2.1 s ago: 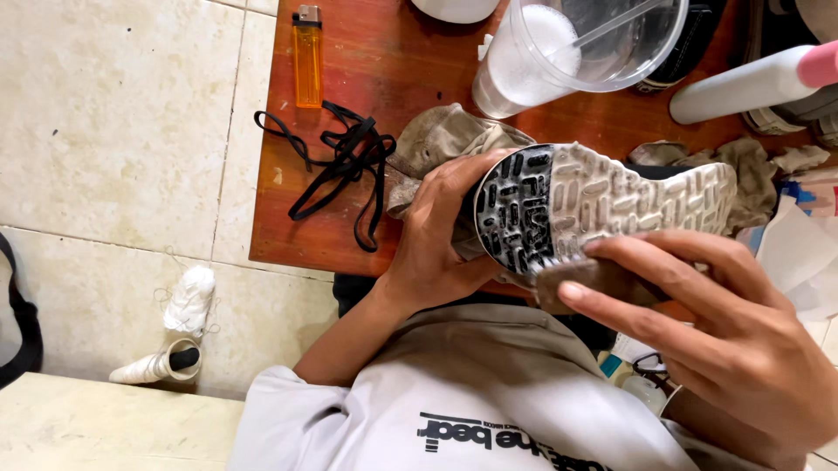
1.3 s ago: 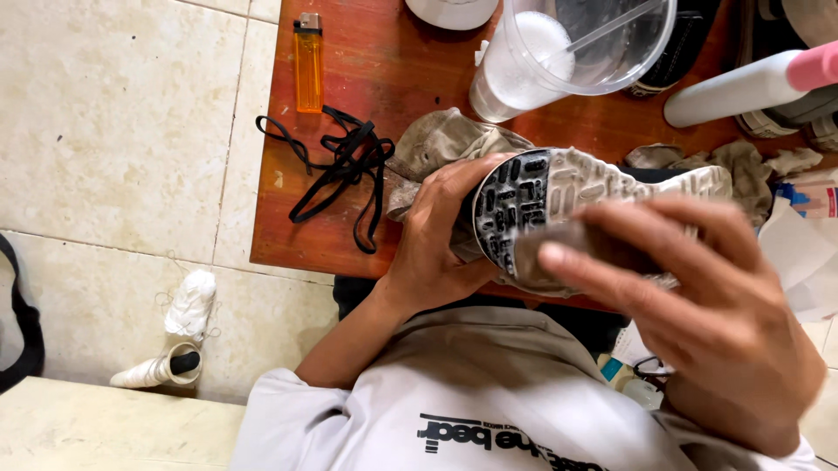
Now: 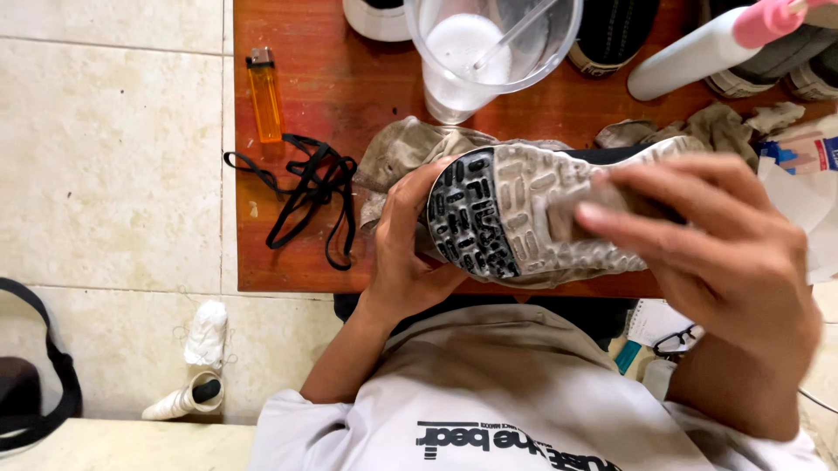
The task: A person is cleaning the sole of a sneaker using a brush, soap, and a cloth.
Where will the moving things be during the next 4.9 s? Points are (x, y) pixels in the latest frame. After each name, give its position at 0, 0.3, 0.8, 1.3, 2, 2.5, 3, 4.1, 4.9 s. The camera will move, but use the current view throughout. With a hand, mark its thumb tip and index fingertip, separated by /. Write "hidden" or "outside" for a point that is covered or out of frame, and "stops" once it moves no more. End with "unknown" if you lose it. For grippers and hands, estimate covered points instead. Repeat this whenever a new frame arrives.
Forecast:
wooden scrub brush: (615, 212) (581, 186) (591, 163) (625, 264) (647, 246) (632, 275) (620, 227) (681, 169) (733, 202)
left hand: (482, 244)/(441, 171) (478, 240)/(440, 166) (484, 245)/(436, 166) (480, 249)/(430, 165) (476, 241)/(427, 160) (471, 239)/(425, 165) (466, 237)/(418, 160) (469, 239)/(408, 159) (465, 239)/(405, 160)
right hand: (626, 230)/(594, 212) (590, 202)/(561, 197) (599, 178)/(562, 158) (651, 286)/(612, 266) (655, 256)/(636, 239) (647, 280)/(614, 269) (626, 235)/(618, 224) (695, 184)/(679, 157) (816, 204)/(735, 174)

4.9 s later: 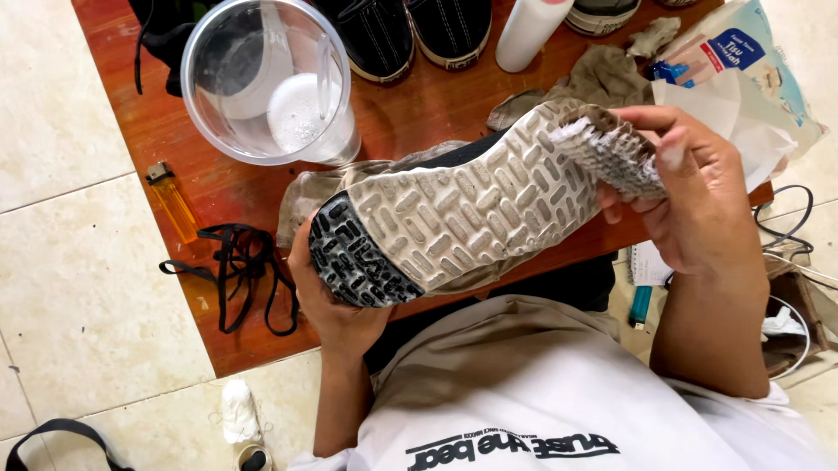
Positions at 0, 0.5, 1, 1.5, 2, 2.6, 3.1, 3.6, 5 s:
black sneaker with beige and black sole: (458, 216) (461, 215) (463, 211) (447, 224) (462, 216) (466, 214) (472, 215) (476, 212) (469, 208)
wooden scrub brush: (613, 154) (628, 133) (676, 150) (466, 196) (498, 311) (515, 307) (527, 289) (536, 268) (590, 238)
left hand: (391, 271)/(307, 222) (393, 272)/(308, 222) (397, 270)/(313, 220) (401, 276)/(325, 218) (402, 273)/(331, 219) (401, 274)/(330, 217) (398, 272)/(330, 220) (401, 272)/(325, 220) (399, 269)/(314, 218)
right hand: (672, 139)/(614, 122) (608, 159)/(643, 102) (631, 153)/(675, 122) (456, 208)/(432, 133) (481, 310)/(446, 289) (490, 312)/(464, 282) (515, 283)/(481, 277) (517, 254)/(488, 244) (562, 233)/(558, 197)

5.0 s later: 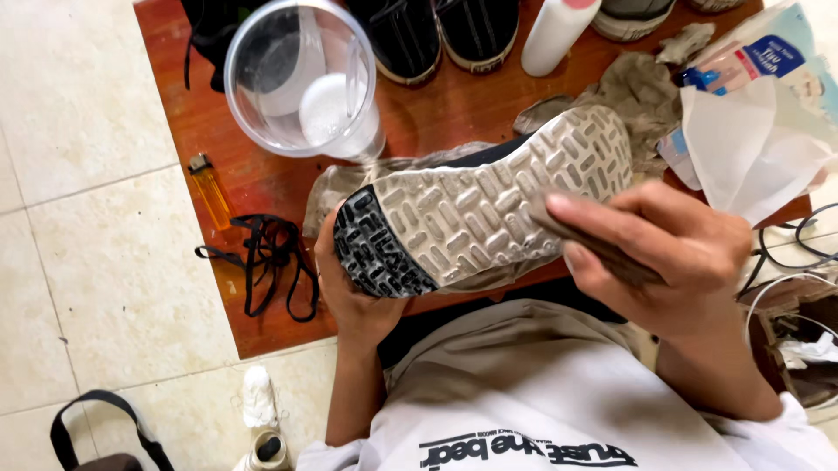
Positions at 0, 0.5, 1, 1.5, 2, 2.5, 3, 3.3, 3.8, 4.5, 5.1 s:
wooden scrub brush: (596, 242) (612, 266) (597, 233) (557, 197) (569, 172) (589, 181) (618, 198) (584, 203) (580, 157) (606, 174) (621, 165)
right hand: (569, 236)/(566, 201) (588, 258)/(576, 233) (574, 227)/(565, 198) (538, 198)/(528, 166) (551, 175)/(545, 136) (570, 183)/(568, 141) (591, 192)/(594, 156) (563, 199)/(556, 164) (567, 155)/(560, 116) (590, 175)/(588, 138) (605, 159)/(600, 122)

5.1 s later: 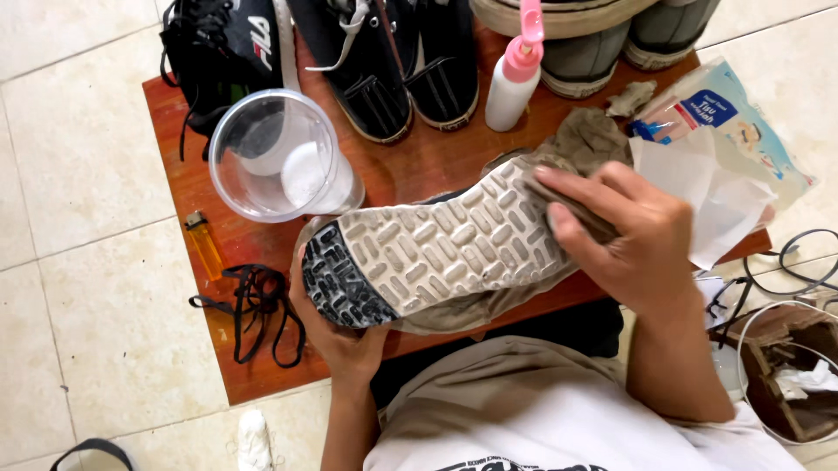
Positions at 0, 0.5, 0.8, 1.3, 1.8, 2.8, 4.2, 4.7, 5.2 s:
black sneaker with beige and black sole: (445, 251) (440, 246) (445, 245) (445, 246) (446, 242) (448, 236) (502, 273) (502, 282) (461, 285)
wooden scrub brush: (570, 205) (575, 180) (634, 225) (622, 217) (602, 188) (625, 195) (559, 229) (563, 227) (557, 211)
left hand: (384, 301)/(298, 253) (386, 308)/(297, 250) (390, 302)/(298, 250) (387, 303)/(299, 253) (388, 303)/(299, 247) (391, 295)/(300, 247) (485, 280)/(470, 235) (507, 242)/(501, 241) (173, 270)/(192, 284)
right hand: (555, 201)/(547, 168) (560, 180)/(549, 144) (628, 216)/(608, 196) (616, 207)/(598, 184) (603, 187)/(586, 156) (630, 198)/(629, 163) (586, 246)/(560, 197) (586, 244)/(560, 191) (586, 222)/(561, 176)

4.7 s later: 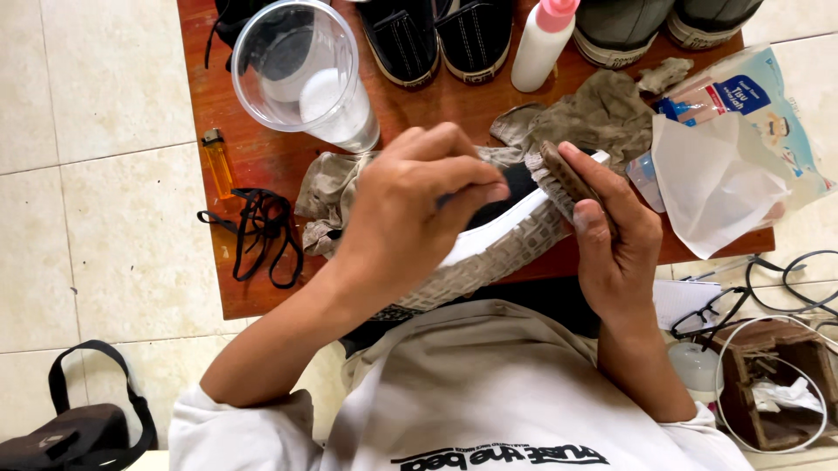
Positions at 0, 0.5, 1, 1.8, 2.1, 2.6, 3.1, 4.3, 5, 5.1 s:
black sneaker with beige and black sole: (498, 233) (458, 232) (446, 229) (451, 197) (453, 193) (456, 191) (450, 186) (444, 177) (408, 166) (415, 172)
wooden scrub brush: (567, 186) (564, 171) (556, 159) (604, 134) (621, 130) (621, 121) (581, 214) (568, 215) (378, 214) (395, 245)
left hand: (508, 185)/(502, 185) (187, 165)/(202, 183) (296, 253)/(339, 195) (380, 248)/(329, 175) (381, 246)/(336, 184) (380, 248)/(323, 191) (385, 242)/(337, 187) (386, 238)/(323, 172) (383, 243)/(336, 170) (373, 243)/(339, 169)
right hand: (585, 203)/(571, 151) (590, 184)/(575, 138) (574, 167)/(571, 122) (613, 140)/(608, 103) (627, 133)/(624, 103) (621, 121)/(622, 92) (586, 220)/(586, 188) (564, 229)/(565, 180) (376, 224)/(345, 194) (404, 255)/(357, 234)

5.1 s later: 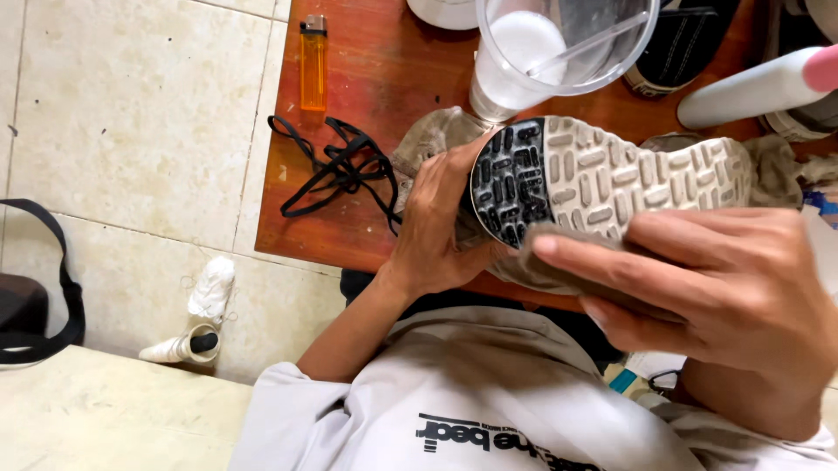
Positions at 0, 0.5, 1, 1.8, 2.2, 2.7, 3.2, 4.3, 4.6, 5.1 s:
black sneaker with beige and black sole: (605, 186) (609, 178) (581, 134) (571, 156) (559, 155) (585, 167) (575, 159) (598, 171) (691, 166) (613, 154)
wooden scrub brush: (596, 275) (609, 254) (582, 192) (550, 233) (548, 225) (572, 267) (568, 257) (537, 252) (518, 203) (517, 215)
left hand: (513, 244)/(493, 139) (526, 250)/(493, 141) (526, 244)/(489, 137) (522, 258)/(491, 144) (527, 259)/(494, 141) (501, 226)/(487, 140) (508, 232)/(486, 146) (491, 220)/(488, 145) (512, 232)/(491, 175) (500, 222)/(497, 179)
right hand: (597, 289)/(545, 242) (602, 259)/(545, 206) (573, 201)/(528, 144) (549, 236)/(494, 203) (542, 231)/(491, 193) (566, 276)/(508, 238) (557, 261)/(501, 227) (526, 270)/(488, 225) (505, 216)/(473, 163) (511, 228)/(470, 184)

